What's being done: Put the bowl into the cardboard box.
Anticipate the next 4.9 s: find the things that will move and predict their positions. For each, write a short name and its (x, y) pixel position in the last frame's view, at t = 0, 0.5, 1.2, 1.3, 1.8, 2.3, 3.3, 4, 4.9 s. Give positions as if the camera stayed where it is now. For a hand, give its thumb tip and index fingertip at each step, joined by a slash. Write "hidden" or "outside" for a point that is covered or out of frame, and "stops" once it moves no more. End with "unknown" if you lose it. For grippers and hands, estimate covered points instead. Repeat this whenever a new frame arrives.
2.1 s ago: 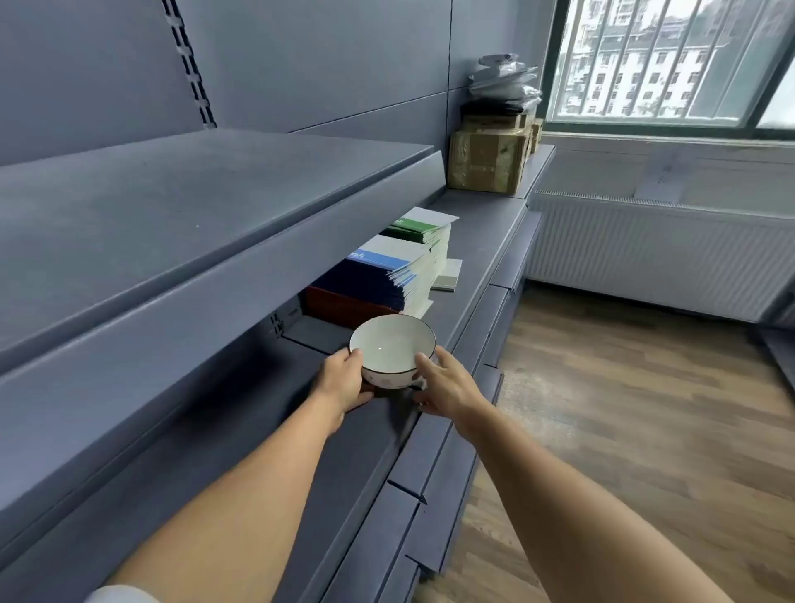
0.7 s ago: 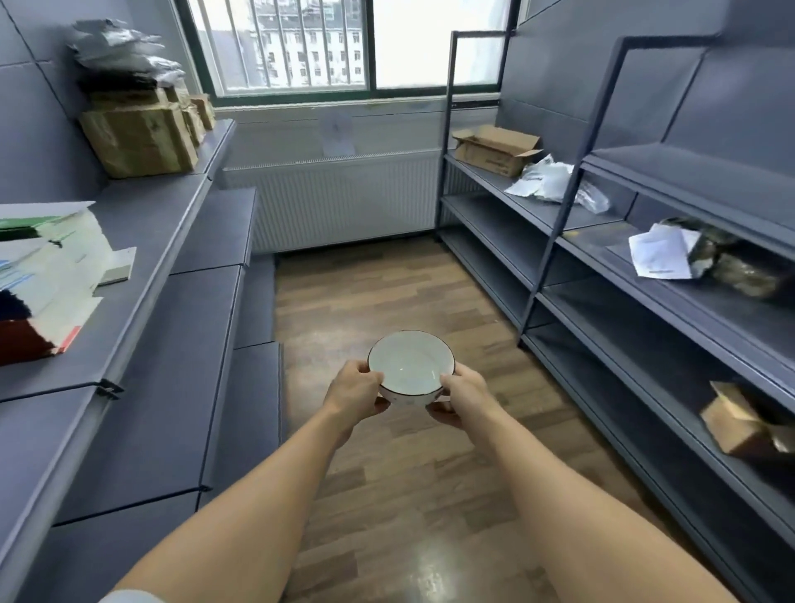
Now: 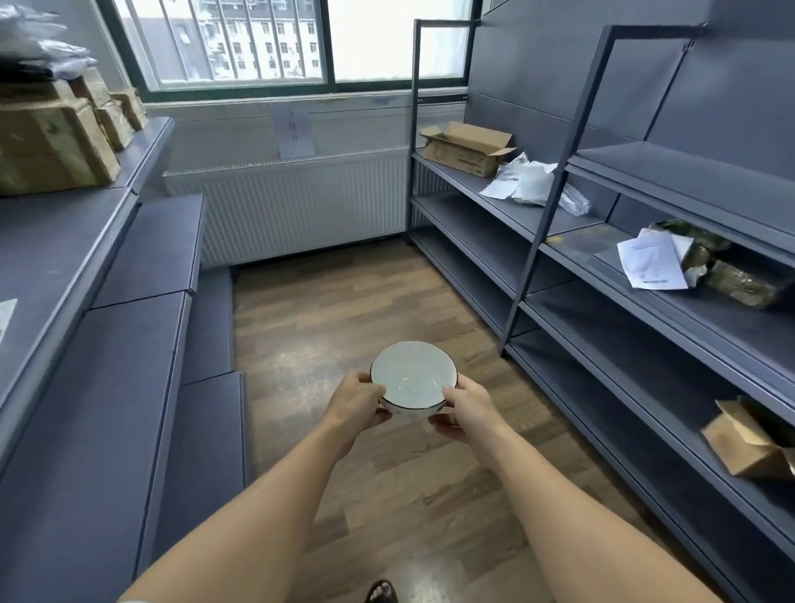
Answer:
white bowl with dark rim: (414, 375) (397, 302) (398, 230) (397, 220) (401, 194) (402, 169) (427, 139) (438, 117) (473, 122)
left hand: (379, 392)/(383, 382) (370, 315)/(375, 302) (380, 241)/(381, 234) (380, 230)/(381, 223) (385, 203)/(387, 199) (388, 176)/(390, 173) (415, 144)/(416, 142) (429, 119)/(429, 117) (463, 122)/(465, 122)
right hand: (443, 390)/(428, 377) (421, 312)/(409, 301) (416, 234)/(406, 226) (415, 224)/(406, 216) (415, 199)/(408, 191) (412, 170)/(407, 165) (436, 140)/(432, 137) (446, 120)/(443, 117) (478, 125)/(477, 123)

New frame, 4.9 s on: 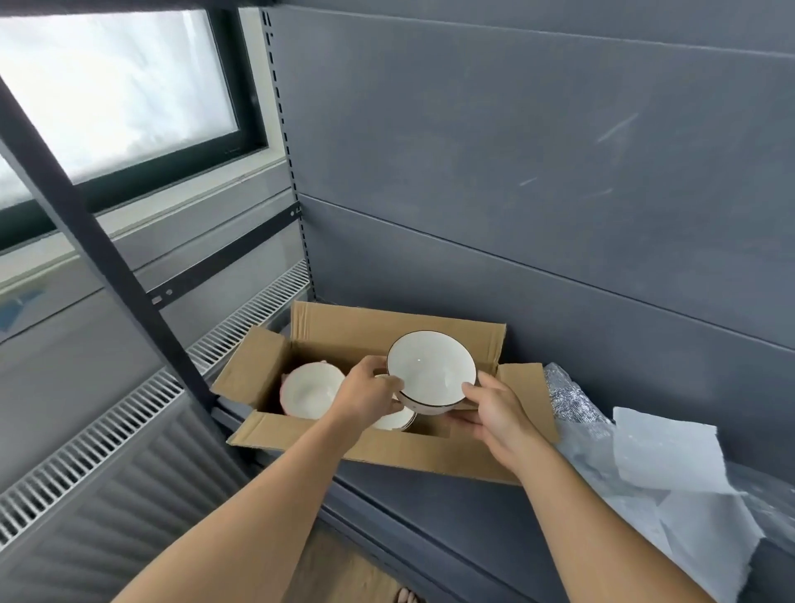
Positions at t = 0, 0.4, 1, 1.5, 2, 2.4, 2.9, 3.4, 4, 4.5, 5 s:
white bowl with dark rim: (431, 369) (451, 373) (461, 391) (458, 398) (457, 405) (458, 408) (457, 410) stops
left hand: (400, 385)/(392, 363) (425, 382)/(414, 361) (433, 395)/(427, 379) (429, 402)/(428, 387) (434, 411)/(422, 394) (436, 413)/(428, 402) (426, 411)/(426, 401) (428, 411)/(429, 411) (424, 412)/(430, 413) (459, 410)/(458, 405) (549, 440)/(547, 445)
right hand: (462, 386)/(450, 373) (479, 385)/(469, 373) (487, 406)/(481, 389) (480, 415)/(479, 403) (478, 417)/(483, 414) (477, 419)/(483, 418) (474, 414)/(477, 415) (474, 413)/(478, 417) (490, 413)/(490, 417) (500, 409)/(502, 425) (583, 445)/(580, 464)

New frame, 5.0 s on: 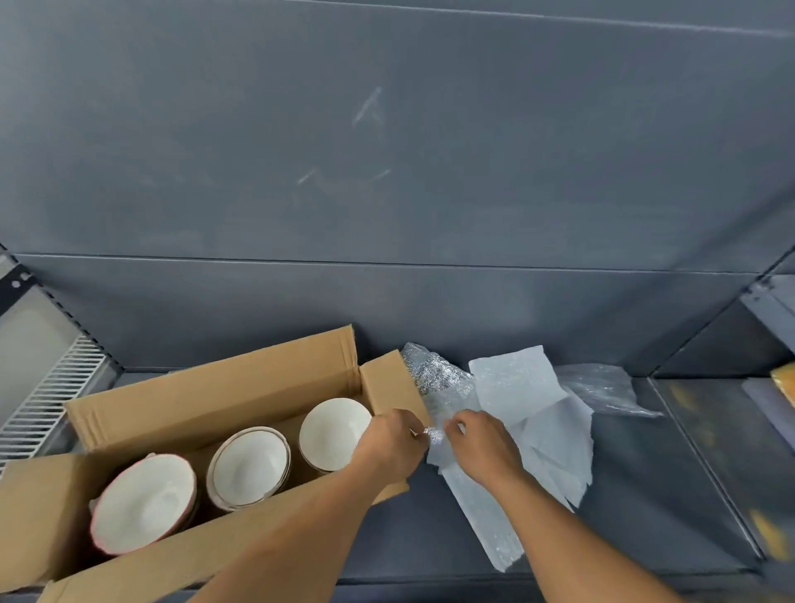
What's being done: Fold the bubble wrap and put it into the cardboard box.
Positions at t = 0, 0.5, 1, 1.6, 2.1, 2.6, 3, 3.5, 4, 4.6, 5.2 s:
white bubble wrap sheet: (515, 384) (520, 385) (509, 387) (490, 381) (426, 394) (393, 419) (376, 416) (364, 419) (349, 424) (322, 387) (321, 402)
left hand: (422, 430)/(423, 433) (512, 429)/(506, 422) (502, 392)/(483, 383) (470, 368)/(460, 387) (389, 397)/(395, 387) (368, 416)/(365, 406) (349, 421)/(347, 413) (325, 429)/(341, 417) (317, 428)/(317, 416) (286, 388)/(289, 382) (288, 403)/(290, 402)
right hand: (452, 418)/(455, 436) (545, 411)/(547, 427) (549, 398)/(542, 398) (532, 375)/(532, 384) (463, 389)/(452, 385) (421, 412)/(419, 391) (404, 407)/(396, 396) (398, 410)/(385, 403) (375, 416)/(365, 401) (346, 372)/(340, 372) (363, 400)/(356, 393)

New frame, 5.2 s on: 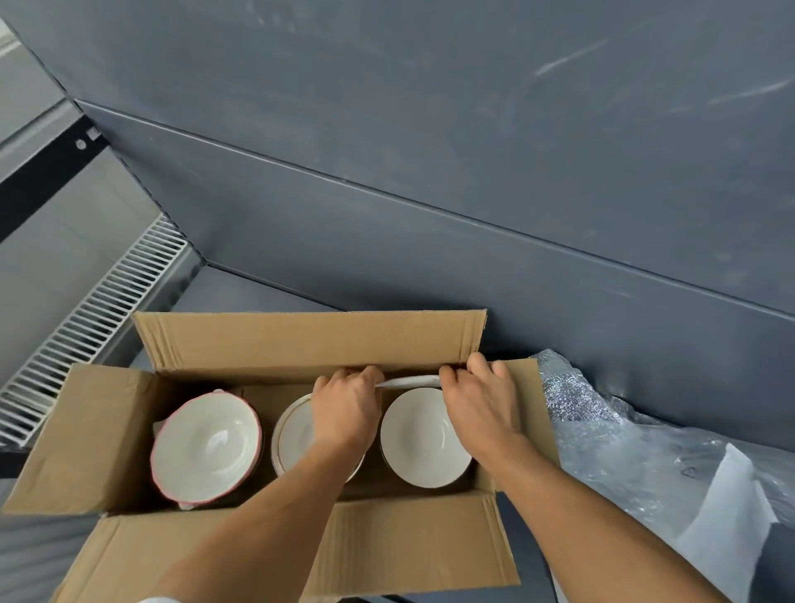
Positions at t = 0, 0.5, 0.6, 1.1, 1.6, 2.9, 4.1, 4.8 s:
white bubble wrap sheet: (411, 382) (413, 383) (414, 384) (424, 389) (431, 397) stops
white bubble wrap sheet: (727, 522) (727, 522) (727, 522) (727, 522) (727, 522) (724, 546) (707, 534) (508, 470)
left hand: (375, 379)/(377, 375) (373, 402)/(378, 401) (376, 388)/(381, 387) (387, 395)/(392, 378) (544, 489)/(543, 504) (729, 512)/(695, 479) (680, 500)/(682, 512) (443, 451)/(429, 448)
right hand: (466, 406)/(461, 395) (461, 385)/(459, 381) (462, 389)/(459, 385) (478, 420)/(459, 404) (603, 477)/(594, 481) (761, 583)/(746, 584) (761, 557)/(774, 577) (574, 473)/(578, 419)

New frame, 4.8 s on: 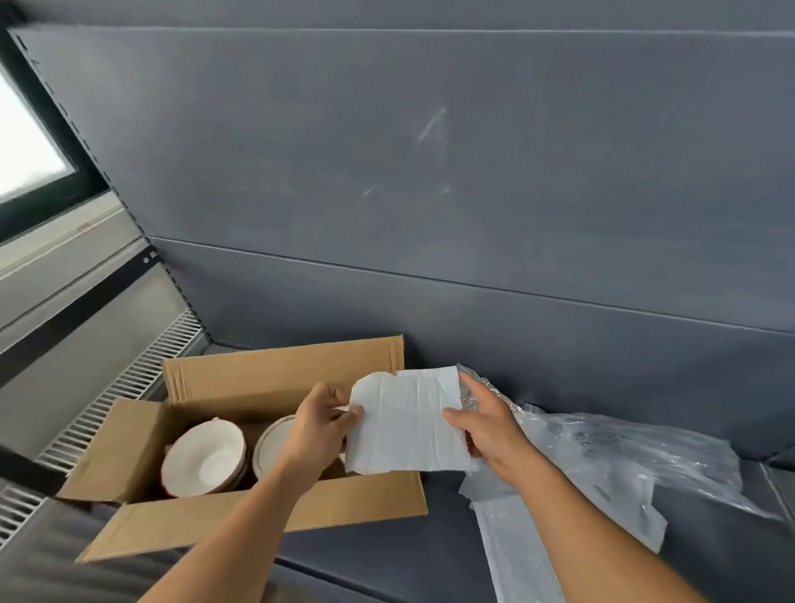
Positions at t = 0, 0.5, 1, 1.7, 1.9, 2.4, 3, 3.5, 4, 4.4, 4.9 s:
white bubble wrap sheet: (407, 421) (363, 407) (356, 401) (352, 421) (350, 419) (349, 412) (327, 428) (297, 418) (292, 410) (293, 419) (302, 424)
left hand: (357, 403)/(348, 404) (315, 403)/(315, 387) (308, 409)/(312, 403) (312, 427)/(304, 401) (310, 417)/(310, 398) (306, 415)/(305, 410) (292, 428)/(297, 425) (256, 414)/(265, 407) (249, 408)/(255, 406) (246, 427)/(257, 420) (254, 417)/(261, 421)
right hand: (446, 413)/(444, 377) (396, 390)/(397, 367) (389, 394)/(384, 389) (380, 416)/(380, 384) (379, 416)/(375, 403) (375, 408)/(371, 394) (350, 423)/(347, 410) (323, 406)/(313, 401) (315, 399)/(314, 396) (325, 407)/(315, 398) (332, 411)/(327, 411)

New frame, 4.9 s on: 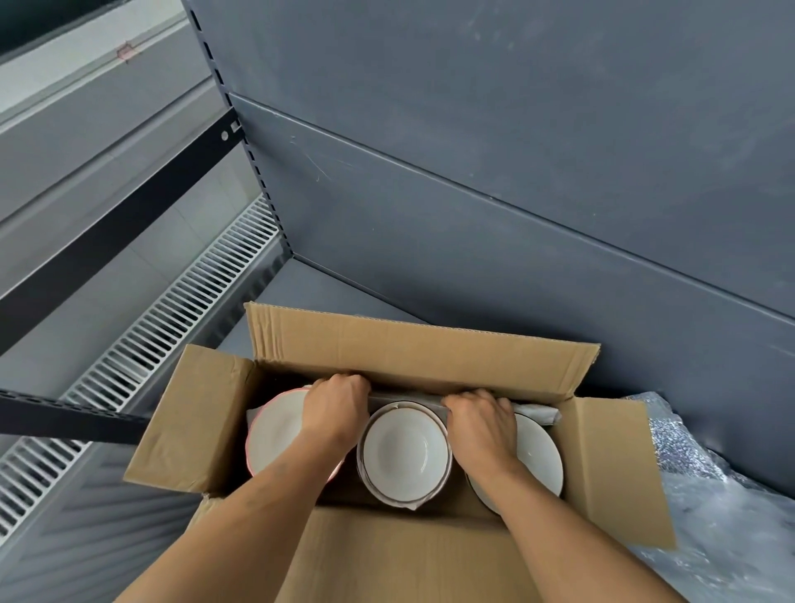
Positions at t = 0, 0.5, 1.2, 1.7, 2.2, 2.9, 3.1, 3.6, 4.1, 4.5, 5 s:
white bubble wrap sheet: (405, 400) (418, 402) (387, 387) (387, 387) (387, 387) (387, 387) (387, 387) (387, 387) (387, 387) (387, 387) hidden
white bubble wrap sheet: outside outside outside outside outside outside outside outside outside (607, 565) (539, 520)
left hand: (356, 392)/(362, 394) (375, 394)/(377, 396) (627, 523)/(610, 553) outside outside/(692, 592) outside outside outside outside outside/(576, 561) (507, 562)/(501, 544)
right hand: (456, 407)/(444, 398) (481, 411)/(466, 401) (708, 543)/(697, 556) outside outside outside outside outside outside outside/(716, 581) (628, 565)/(613, 535)

